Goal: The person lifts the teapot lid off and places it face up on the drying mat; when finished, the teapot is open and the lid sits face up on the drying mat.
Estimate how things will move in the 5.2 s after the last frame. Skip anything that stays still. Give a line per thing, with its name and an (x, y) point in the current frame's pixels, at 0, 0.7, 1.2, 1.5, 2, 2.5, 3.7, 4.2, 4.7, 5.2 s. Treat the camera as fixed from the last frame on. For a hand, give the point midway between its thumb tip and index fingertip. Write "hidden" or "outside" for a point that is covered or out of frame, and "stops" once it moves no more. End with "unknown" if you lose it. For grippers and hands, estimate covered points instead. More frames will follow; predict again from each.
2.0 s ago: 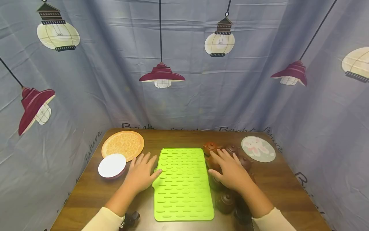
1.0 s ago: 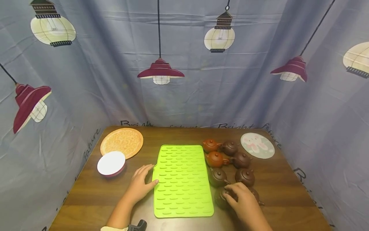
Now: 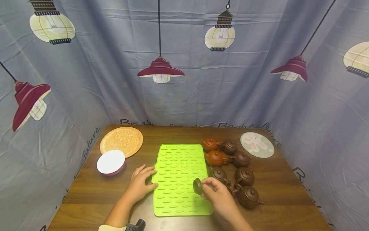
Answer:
dark brown teapot lid: (198, 186) (166, 193) (165, 199) (165, 199) (168, 197) stops
dark brown teapot lid: (250, 193) (250, 193) (250, 193) (250, 193) (250, 193) hidden (250, 193) (229, 189) (208, 185) (192, 193)
right hand: (204, 186) (173, 195) (173, 202) (173, 206) (186, 199) (244, 185) (256, 193) (236, 189) (209, 186) (199, 195)

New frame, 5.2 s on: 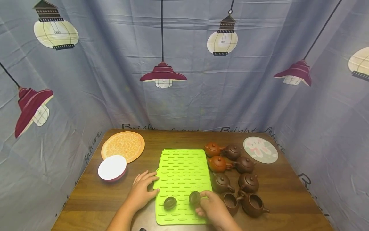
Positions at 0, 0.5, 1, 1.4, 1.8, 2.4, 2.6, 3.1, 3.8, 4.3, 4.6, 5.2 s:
small dark brown teapot lid: (222, 179) (222, 179) (222, 179) (222, 179) (222, 179) (220, 179) (220, 179) (222, 174) (219, 173) (203, 174) (193, 177) (175, 184)
right hand: (202, 201) (201, 202) (202, 202) (203, 206) (214, 188) (225, 180) (225, 179) (229, 173) (222, 173) (207, 175) (196, 177) (181, 184)

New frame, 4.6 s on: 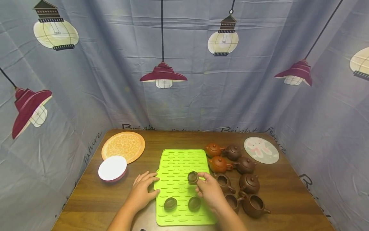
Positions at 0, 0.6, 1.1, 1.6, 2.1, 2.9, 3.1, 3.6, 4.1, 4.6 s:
small dark brown teapot lid: (193, 178) (175, 185) (170, 190) stops
right hand: (197, 178) (181, 185) (175, 191) (178, 188) (187, 178) (239, 170) (251, 172) (255, 177) (256, 179) (253, 175)

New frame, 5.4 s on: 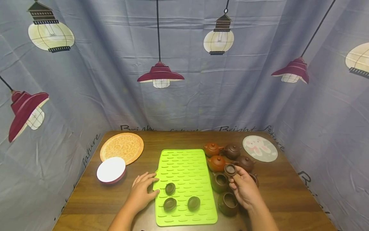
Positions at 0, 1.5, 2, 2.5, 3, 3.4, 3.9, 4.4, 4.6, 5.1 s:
small dark brown teapot lid: (230, 169) (194, 178) (190, 183) (192, 186) stops
right hand: (233, 170) (199, 179) (198, 184) (199, 184) (203, 185) (211, 173) (222, 158) stops

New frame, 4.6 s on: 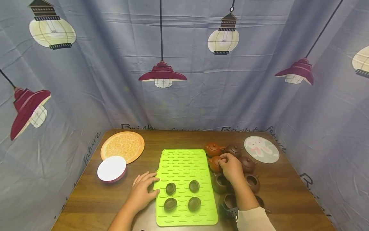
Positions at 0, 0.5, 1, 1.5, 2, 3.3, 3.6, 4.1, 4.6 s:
orange clay teapot lid: (217, 161) (217, 158) (208, 157) (202, 158) (191, 161) (171, 173) stops
right hand: (224, 160) (225, 158) (214, 158) (206, 158) (195, 163) (177, 174) (177, 174) (176, 173) (183, 171)

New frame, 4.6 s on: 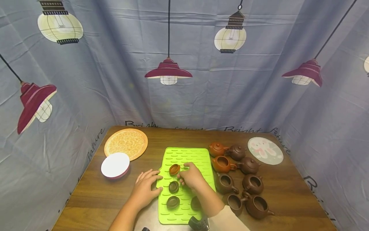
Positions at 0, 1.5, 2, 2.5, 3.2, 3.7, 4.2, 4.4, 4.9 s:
purplish brown teapot lid: (251, 163) hidden (248, 162) (249, 161) (248, 158) (241, 157) (228, 157) (222, 158) (209, 160)
right hand: (185, 170) (248, 158) (256, 161) (257, 161) (253, 160) (245, 159) (231, 159) (225, 160) (212, 162)

